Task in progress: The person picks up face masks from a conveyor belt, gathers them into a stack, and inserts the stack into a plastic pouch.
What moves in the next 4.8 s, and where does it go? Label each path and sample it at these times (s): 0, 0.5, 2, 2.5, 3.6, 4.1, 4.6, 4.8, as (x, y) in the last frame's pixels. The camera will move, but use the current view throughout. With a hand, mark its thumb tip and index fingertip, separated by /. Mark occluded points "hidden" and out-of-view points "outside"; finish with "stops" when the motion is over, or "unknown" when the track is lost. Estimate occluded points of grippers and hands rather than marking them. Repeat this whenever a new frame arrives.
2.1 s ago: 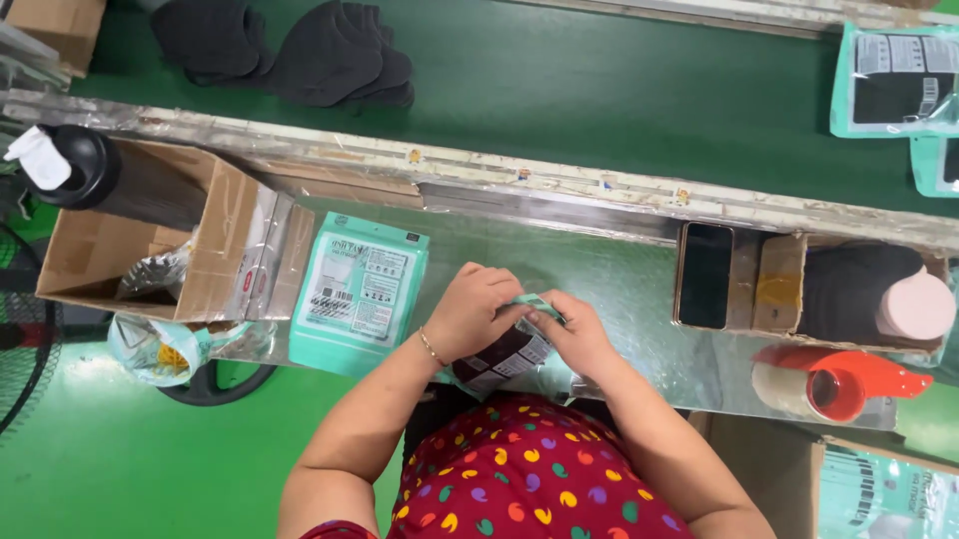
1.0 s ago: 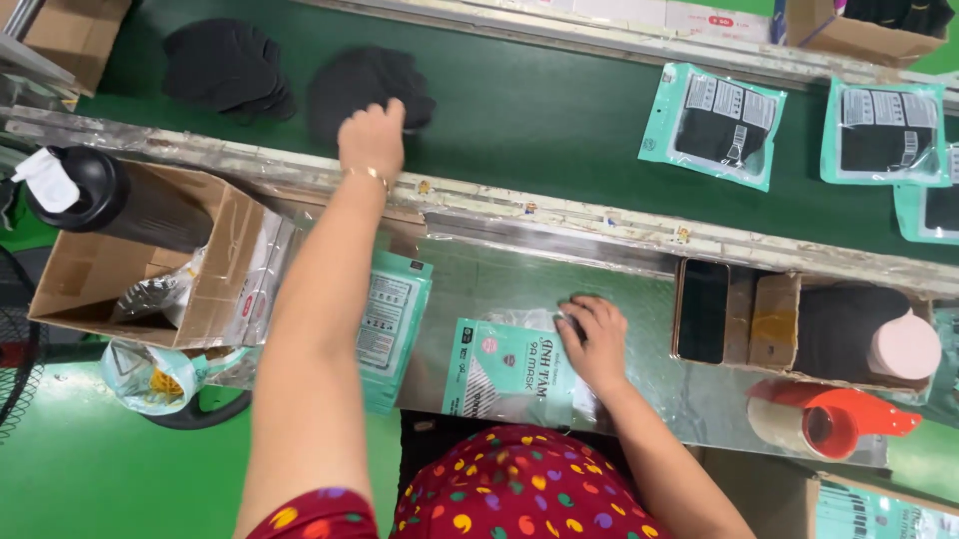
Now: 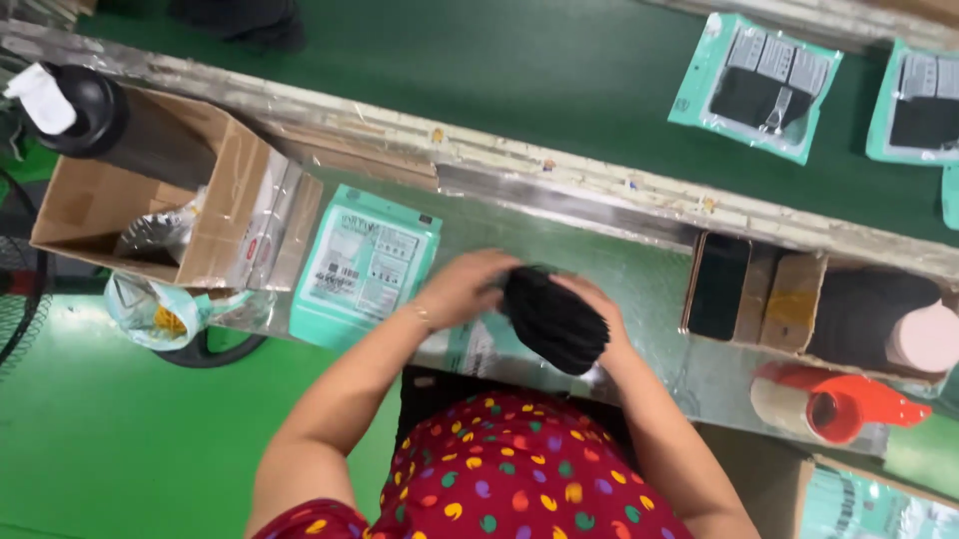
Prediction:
stack of black masks: (554, 319) (561, 301) (514, 325) (514, 330) hidden hidden hidden hidden
teal plastic pouch: (367, 266) (387, 248) (538, 327) (532, 330) (776, 117) stops
stack of black masks: (240, 19) (240, 19) (240, 19) (240, 19) (493, 95) (581, 292) (561, 312) (566, 294)
left hand: (497, 295)/(516, 270) (407, 207)/(391, 205) (540, 282)/(527, 274) (535, 298)/(528, 282) (484, 142)/(500, 129) (544, 330)/(550, 242) (467, 273)/(484, 254) (399, 226)/(388, 208)
right hand: (557, 316)/(557, 276) (566, 316)/(570, 293) (555, 319)/(558, 300) (549, 309)/(556, 308) (586, 274)/(620, 243) (551, 325)/(579, 273) (562, 320)/(570, 281) (564, 312)/(565, 283)

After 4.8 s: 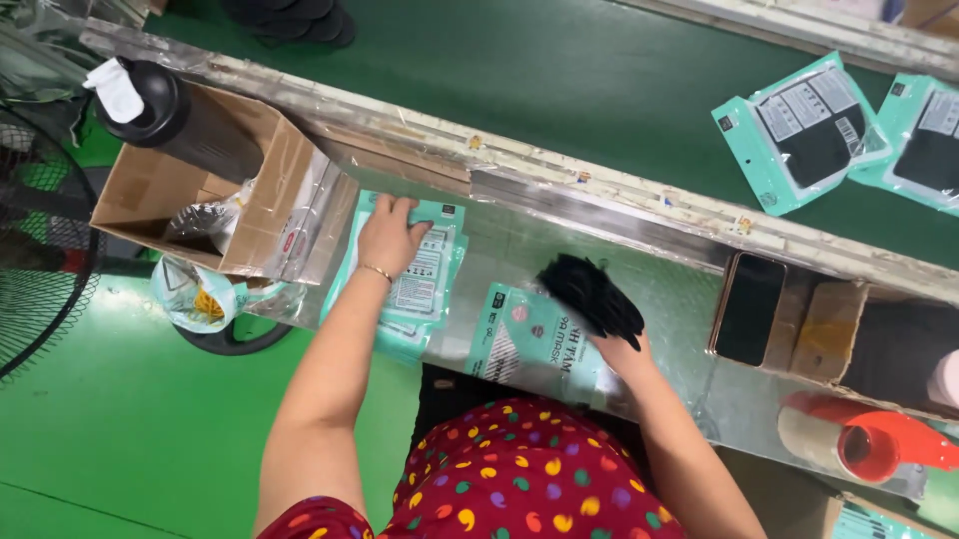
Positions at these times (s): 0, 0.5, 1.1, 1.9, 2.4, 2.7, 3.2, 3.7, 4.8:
stack of black masks: (592, 299) (588, 302) (601, 307) (559, 319) (564, 296) (541, 332) (533, 341) (534, 333) hidden
teal plastic pouch: (412, 258) (416, 248) (476, 242) (542, 317) (536, 322) (538, 329) (539, 342) (541, 334) (817, 101)
stack of black masks: (288, 19) (288, 19) (288, 19) (288, 19) (288, 19) (288, 19) (288, 19) (288, 19) (560, 113)
left hand: (429, 224)/(418, 205) (431, 215)/(417, 206) (487, 249)/(484, 244) (546, 275)/(546, 263) (540, 264)/(534, 267) (562, 287)/(559, 283) (558, 310)/(555, 302) (550, 303)/(548, 299) (512, 182)/(525, 170)
right hand: (587, 319)/(590, 290) (592, 318)/(591, 296) (570, 333)/(582, 284) (542, 352)/(539, 323) (564, 333)/(558, 319) (547, 342)/(542, 332) (561, 315)/(562, 306) (570, 321)/(578, 318) (604, 292)/(644, 255)

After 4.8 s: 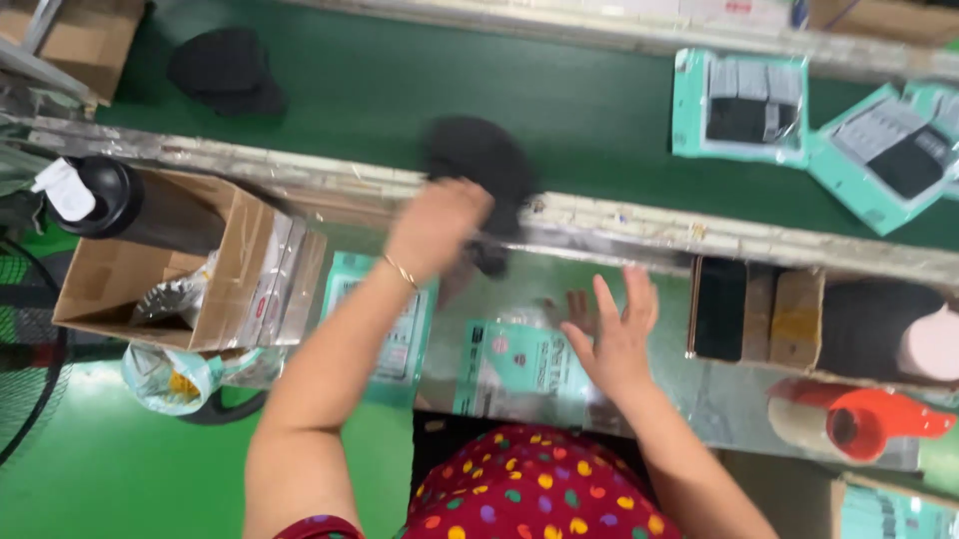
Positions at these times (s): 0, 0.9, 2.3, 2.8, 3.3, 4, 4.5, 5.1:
stack of black masks: (479, 172) (538, 373) (534, 366) (492, 383) (485, 408) (511, 322) hidden hidden
teal plastic pouch: (382, 322) (382, 322) (477, 358) (494, 368) (503, 391) (540, 318) (817, 147) (817, 147)
stack of black masks: (228, 70) (228, 70) (228, 70) (228, 70) (228, 70) (228, 70) (348, 87) (565, 317)
left hand: (466, 222)/(477, 209) (494, 337)/(519, 316) (508, 321)/(506, 320) (525, 320)/(523, 322) (527, 346)/(526, 337) (476, 300)/(469, 281) (406, 139)/(356, 82) (535, 332)/(539, 294)
right hand: (569, 317)/(599, 278) (556, 351)/(551, 321) (523, 372)/(513, 351) (527, 368)/(528, 372) (538, 353)/(538, 343) (604, 311)/(604, 312) (565, 327)/(567, 311) (558, 323)/(583, 287)

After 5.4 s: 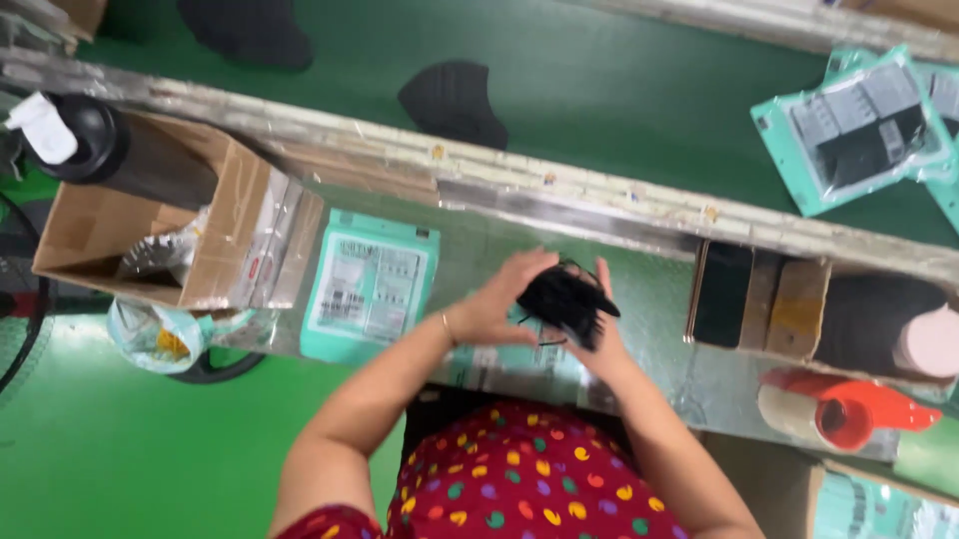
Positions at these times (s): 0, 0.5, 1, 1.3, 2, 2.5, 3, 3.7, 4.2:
stack of black masks: (566, 301) (565, 315) (558, 336) (557, 301) (574, 295) (566, 310) (568, 321) (553, 328) hidden
single black mask: (454, 103) (458, 112) (558, 320) hidden hidden hidden hidden hidden hidden
teal plastic pouch: (370, 283) (370, 283) (370, 283) (370, 283) (377, 295) (398, 274) (469, 294) (498, 339) (559, 358)
left hand: (539, 340)/(553, 264) (455, 129)/(445, 126) (555, 279)/(557, 272) (517, 357)/(533, 266) (402, 249)/(389, 246) (455, 271)/(448, 264) (492, 310)/(505, 294) (518, 302)/(516, 295) (556, 335)/(557, 329)
right hand: (543, 331)/(562, 274) (562, 329)/(557, 307) (569, 315)/(565, 289) (545, 329)/(557, 287) (564, 316)/(566, 301) (547, 344)/(550, 320) (546, 344)/(550, 311) (532, 353)/(531, 335) (515, 370)/(517, 364)

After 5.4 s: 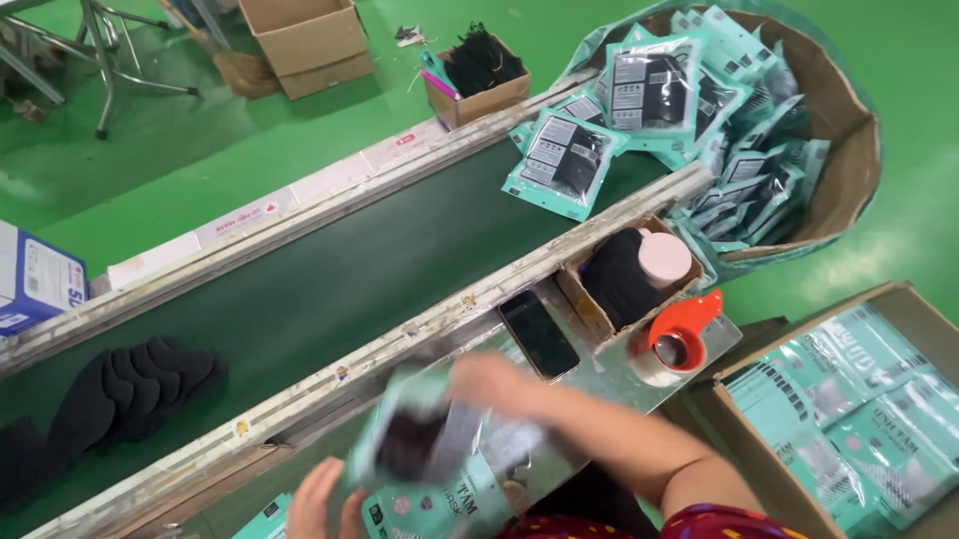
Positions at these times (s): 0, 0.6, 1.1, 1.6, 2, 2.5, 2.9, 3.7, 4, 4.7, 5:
teal plastic pouch: (652, 87) (652, 87) (789, 64) hidden hidden hidden hidden hidden hidden hidden hidden
teal plastic pouch: (563, 162) (559, 129) (736, 129) hidden hidden hidden hidden hidden hidden hidden hidden
teal plastic pouch: (420, 431) outside outside (716, 91) (716, 91) hidden hidden hidden hidden hidden hidden
stack of black masks: (135, 392) (135, 392) (135, 392) (135, 392) (135, 392) (135, 392) (135, 392) (157, 331) (311, 355) (465, 444) (483, 429)
right hand: (458, 393)/(457, 387) (483, 119)/(473, 102) (659, 95)/(660, 67) (651, 227)/(642, 214) (650, 171)/(647, 161) (455, 430)/(444, 423) (418, 431)/(410, 425) (426, 441)/(417, 434) (377, 459)/(369, 419) (425, 484)/(403, 445) (441, 474)/(419, 462)

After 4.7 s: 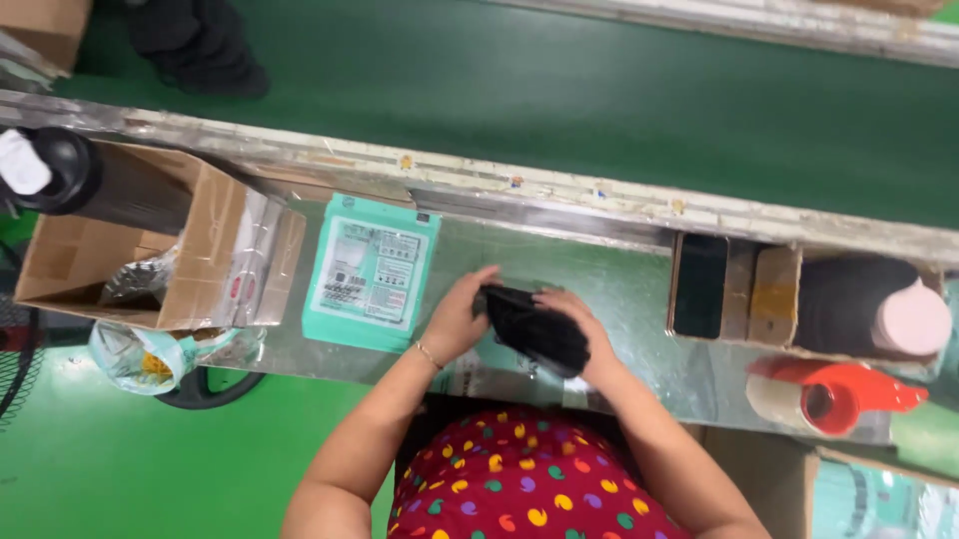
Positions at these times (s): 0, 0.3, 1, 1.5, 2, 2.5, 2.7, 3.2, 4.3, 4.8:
stack of black masks: (535, 328) (551, 331) (556, 313) (572, 292) (526, 309) (492, 339) (498, 362) (486, 357) hidden hidden
teal plastic pouch: (372, 271) (372, 271) (392, 266) (457, 284) (486, 335) (504, 336) (507, 357) (496, 353) (853, 73) (853, 73)
stack of black masks: (198, 48) (198, 48) (198, 48) (198, 48) (198, 48) (198, 48) (198, 48) (198, 48) (384, 74) (506, 303)
left hand: (492, 312)/(497, 270) (425, 237)/(427, 226) (425, 243)/(415, 231) (507, 327)/(520, 321) (498, 280)/(493, 283) (514, 298)/(505, 291) (526, 322)/(521, 316) (516, 323)/(513, 313) (400, 112)/(401, 104) (500, 336)/(480, 258)
right hand: (543, 340)/(548, 297) (548, 341)/(538, 318) (542, 334)/(549, 293) (539, 322)/(537, 302) (531, 338)/(532, 335) (540, 334)/(542, 309) (531, 326)/(528, 316) (531, 324)/(530, 313) (579, 290)/(588, 268) (514, 339)/(544, 263)

